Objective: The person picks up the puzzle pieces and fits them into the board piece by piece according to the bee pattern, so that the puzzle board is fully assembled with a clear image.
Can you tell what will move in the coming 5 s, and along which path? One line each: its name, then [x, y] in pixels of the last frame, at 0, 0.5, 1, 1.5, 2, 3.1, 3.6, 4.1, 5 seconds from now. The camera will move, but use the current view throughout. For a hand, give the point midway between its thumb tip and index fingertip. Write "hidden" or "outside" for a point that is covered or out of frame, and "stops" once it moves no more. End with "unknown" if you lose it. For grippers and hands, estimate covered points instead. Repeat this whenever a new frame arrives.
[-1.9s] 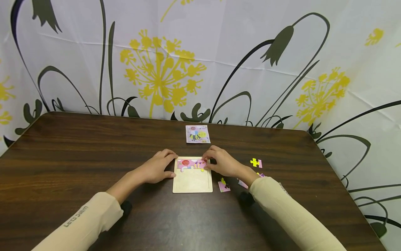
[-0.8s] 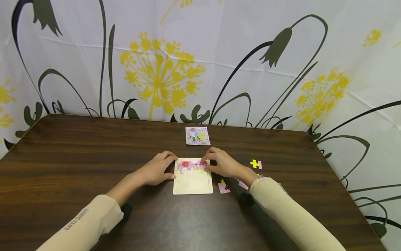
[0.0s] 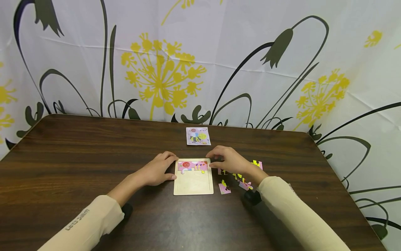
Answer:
pink puzzle piece with bee tail and white wing: [222, 170] [222, 170] [223, 169] [223, 169] [223, 169] [223, 169] [221, 163] [206, 166] [183, 175]
right hand: [200, 161] [211, 166] [215, 170] [216, 170] [216, 170] [216, 169] [214, 163] [201, 165] [178, 175]

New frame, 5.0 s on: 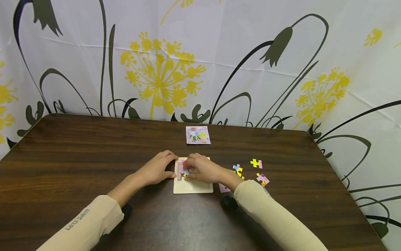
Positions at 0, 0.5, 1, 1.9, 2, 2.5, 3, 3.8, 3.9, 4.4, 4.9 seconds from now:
right hand: [178, 174] [177, 174] [178, 174] [178, 171] [179, 170] [187, 165] [210, 161] [229, 165] [230, 166] [230, 170] [230, 170]

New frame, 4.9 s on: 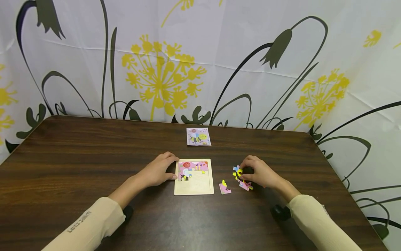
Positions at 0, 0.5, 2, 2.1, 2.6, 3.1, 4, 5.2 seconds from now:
blue, yellow and black puzzle piece with bee body: [238, 172] [238, 171] [238, 170] [238, 170] [236, 167] [227, 165] [200, 172] [193, 175]
right hand: [231, 173] [230, 171] [232, 170] [232, 170] [230, 168] [222, 165] [197, 172] [189, 174]

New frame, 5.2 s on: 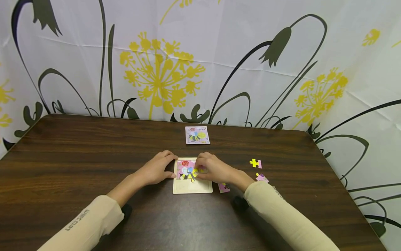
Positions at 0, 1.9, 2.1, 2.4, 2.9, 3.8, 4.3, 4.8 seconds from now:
right hand: [188, 173] [186, 174] [186, 174] [186, 174] [191, 171] [221, 162] [243, 161] [249, 163]

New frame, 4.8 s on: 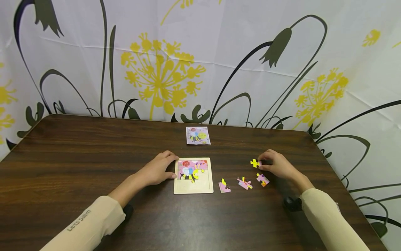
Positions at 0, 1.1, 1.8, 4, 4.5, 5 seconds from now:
yellow and pink puzzle piece with bee face: [256, 163] [257, 163] [256, 161] [203, 173] stops
right hand: [250, 163] [251, 165] [251, 164] [199, 173] stops

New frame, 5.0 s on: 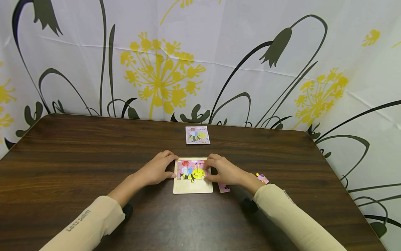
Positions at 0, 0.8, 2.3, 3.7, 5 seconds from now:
right hand: [196, 173] [195, 174] [204, 173] [218, 185] [218, 184]

